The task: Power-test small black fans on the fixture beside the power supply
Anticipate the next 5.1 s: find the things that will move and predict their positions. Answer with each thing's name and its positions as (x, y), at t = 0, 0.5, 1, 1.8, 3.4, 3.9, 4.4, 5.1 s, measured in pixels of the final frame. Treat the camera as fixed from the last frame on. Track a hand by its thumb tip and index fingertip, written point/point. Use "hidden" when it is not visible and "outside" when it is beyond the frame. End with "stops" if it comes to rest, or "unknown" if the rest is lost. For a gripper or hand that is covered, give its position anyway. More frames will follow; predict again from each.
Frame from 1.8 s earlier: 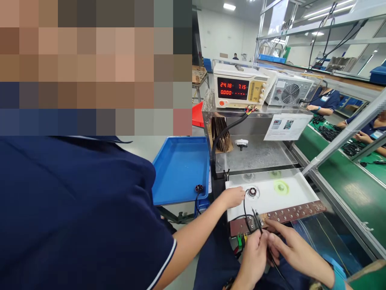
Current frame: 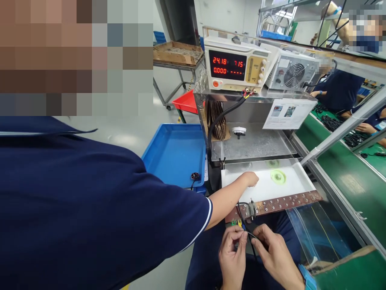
small black fan with cable: (240, 211) (241, 197) (242, 196) (242, 195) (251, 179) (248, 179) stops
left hand: (243, 234)/(244, 241) (226, 228)/(230, 226) (229, 233)/(232, 225) (228, 233)/(233, 224) unknown
right hand: (252, 240)/(255, 245) (239, 230)/(242, 238) (242, 228)/(242, 233) (242, 227)/(242, 234) (239, 224)/(236, 228) (238, 224)/(236, 230) unknown

